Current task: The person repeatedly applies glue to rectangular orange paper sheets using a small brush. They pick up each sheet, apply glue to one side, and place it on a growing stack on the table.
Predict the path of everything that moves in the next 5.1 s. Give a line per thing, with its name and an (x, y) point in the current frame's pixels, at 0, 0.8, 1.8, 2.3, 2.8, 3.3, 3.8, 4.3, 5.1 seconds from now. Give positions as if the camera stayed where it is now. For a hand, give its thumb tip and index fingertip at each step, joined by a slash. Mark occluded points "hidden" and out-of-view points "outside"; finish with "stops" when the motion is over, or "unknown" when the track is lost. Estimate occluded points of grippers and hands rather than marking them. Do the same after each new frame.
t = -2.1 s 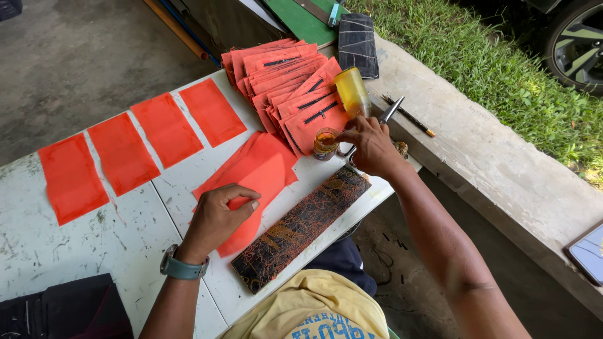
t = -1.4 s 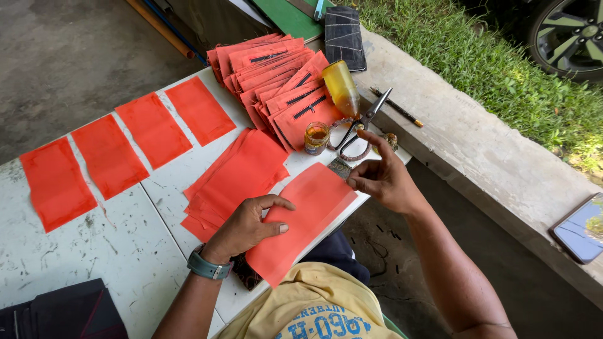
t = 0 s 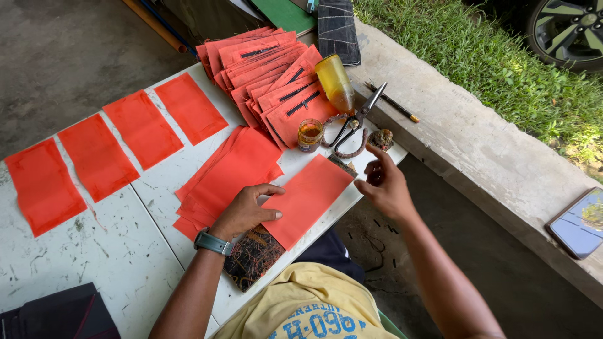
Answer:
left hand: (278, 214)/(283, 193) (275, 214)/(281, 188) (278, 215)/(282, 196) (276, 218)/(280, 201) (279, 220)/(281, 200) (277, 219)/(282, 197) (276, 219)/(281, 193) (277, 220)/(280, 193) (288, 206)/(293, 190)
right hand: (353, 186)/(364, 145) (350, 244)/(334, 193) (352, 231)/(335, 183) (342, 194)/(333, 168) (326, 141)/(315, 133) (360, 222)/(351, 172) (321, 268)/(301, 214) (321, 272)/(292, 236) (360, 167)/(348, 147)

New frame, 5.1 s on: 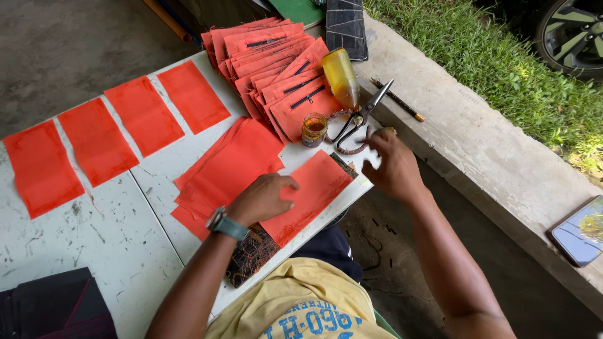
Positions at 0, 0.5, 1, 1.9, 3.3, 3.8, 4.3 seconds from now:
orange rectangular sheet: (306, 196) (312, 206) (376, 230) (287, 166) (285, 176) (291, 176) (307, 184)
left hand: (290, 203)/(296, 187) (329, 182)/(333, 182) (336, 243)/(359, 219) (272, 165)/(261, 139) (267, 163)/(254, 135) (271, 166)/(262, 133) (305, 184)/(289, 128)
right hand: (364, 166)/(354, 145) (334, 133)/(320, 127) (355, 132)/(329, 123) (349, 229)/(335, 183) (336, 230)/(316, 197) (335, 213)/(336, 181) (367, 194)/(341, 151)

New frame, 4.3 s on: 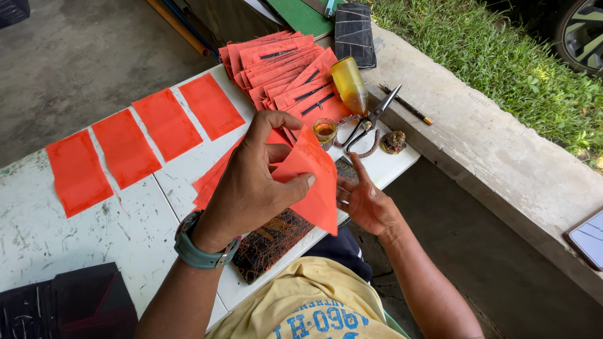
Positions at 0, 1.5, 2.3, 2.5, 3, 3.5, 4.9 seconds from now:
orange rectangular sheet: (311, 179) (300, 208) (297, 196) (301, 204) stops
left hand: (309, 179)/(295, 127) (265, 220)/(243, 203) (264, 219)/(240, 198) (273, 223)/(247, 204) (270, 227)/(250, 205) (272, 223)/(247, 197) (268, 220)/(245, 195)
right hand: (371, 192)/(348, 153) (351, 152)/(335, 131) (350, 180)/(368, 132) (351, 188)/(367, 142) (358, 229)/(345, 186) (324, 282)/(291, 237) (339, 156)/(335, 139)

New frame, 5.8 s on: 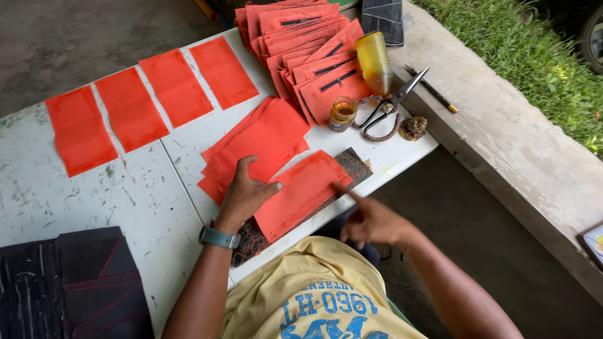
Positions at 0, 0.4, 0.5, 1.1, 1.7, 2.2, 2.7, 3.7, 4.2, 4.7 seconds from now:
orange rectangular sheet: (301, 194) (299, 192) (299, 193) (299, 196) (306, 194) (299, 178) (298, 184) (363, 183) (296, 159) (292, 156)
dark glue-stained board: (303, 209) (303, 209) (303, 209) (303, 209) (303, 209) (299, 192) stops
left hand: (280, 187)/(254, 159) (278, 193)/(255, 161) (277, 194)/(256, 162) (276, 198)/(258, 163) (284, 199)/(265, 162) (276, 186)/(256, 158) (309, 169)/(295, 129) (353, 172)/(324, 119) (269, 126)/(244, 120) (260, 126)/(238, 123)
right hand: (346, 233)/(337, 182) (304, 271)/(272, 225) (301, 271)/(269, 230) (322, 255)/(293, 222) (347, 232)/(327, 199) (334, 207)/(317, 189) (356, 124)/(349, 115) (379, 161)/(382, 120) (384, 201)/(377, 149) (348, 218)/(338, 171)

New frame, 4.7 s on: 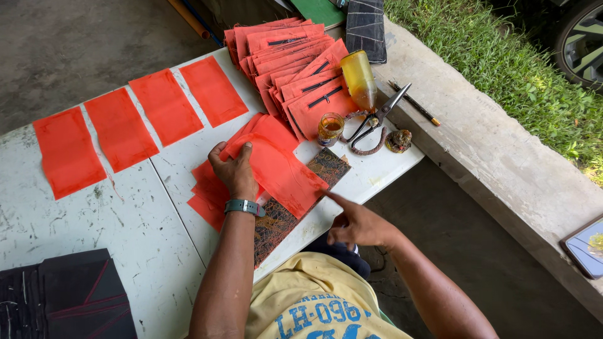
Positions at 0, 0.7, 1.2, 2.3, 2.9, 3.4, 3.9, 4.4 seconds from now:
right hand: (335, 234)/(325, 187) (343, 138)/(328, 129) (360, 166)/(342, 141) (320, 239)/(299, 196) (341, 205)/(320, 180) (333, 221)/(318, 191) (330, 230)/(307, 200) (327, 236)/(307, 206)

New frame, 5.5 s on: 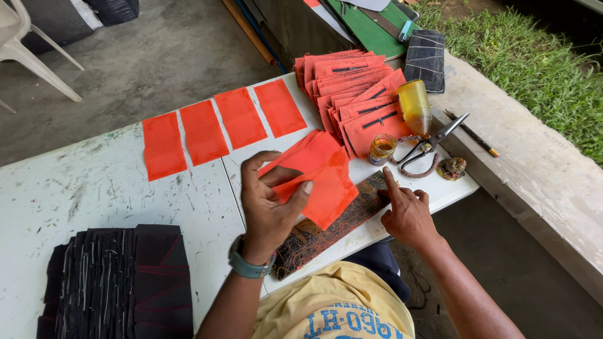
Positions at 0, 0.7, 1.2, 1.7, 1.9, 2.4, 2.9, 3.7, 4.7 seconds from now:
orange rectangular sheet: (318, 188) (234, 200) (234, 217) (220, 228) (218, 228) (198, 228) (179, 231) (210, 248) (234, 200)
left hand: (308, 186)/(278, 157) (208, 200)/(164, 172) (209, 214)/(178, 192) (186, 218)/(160, 209) (182, 216)/(155, 210) (161, 216)/(131, 210) (149, 222)/(121, 209) (199, 208)/(181, 182) (219, 171)/(199, 164)
right hand: (390, 219)/(388, 170) (382, 202)/(396, 163) (382, 199)/(412, 158) (389, 192)/(421, 152) (390, 191)/(424, 152) (396, 192)/(429, 152) (393, 192)/(420, 152) (394, 198)/(420, 157) (267, 237)/(256, 189)

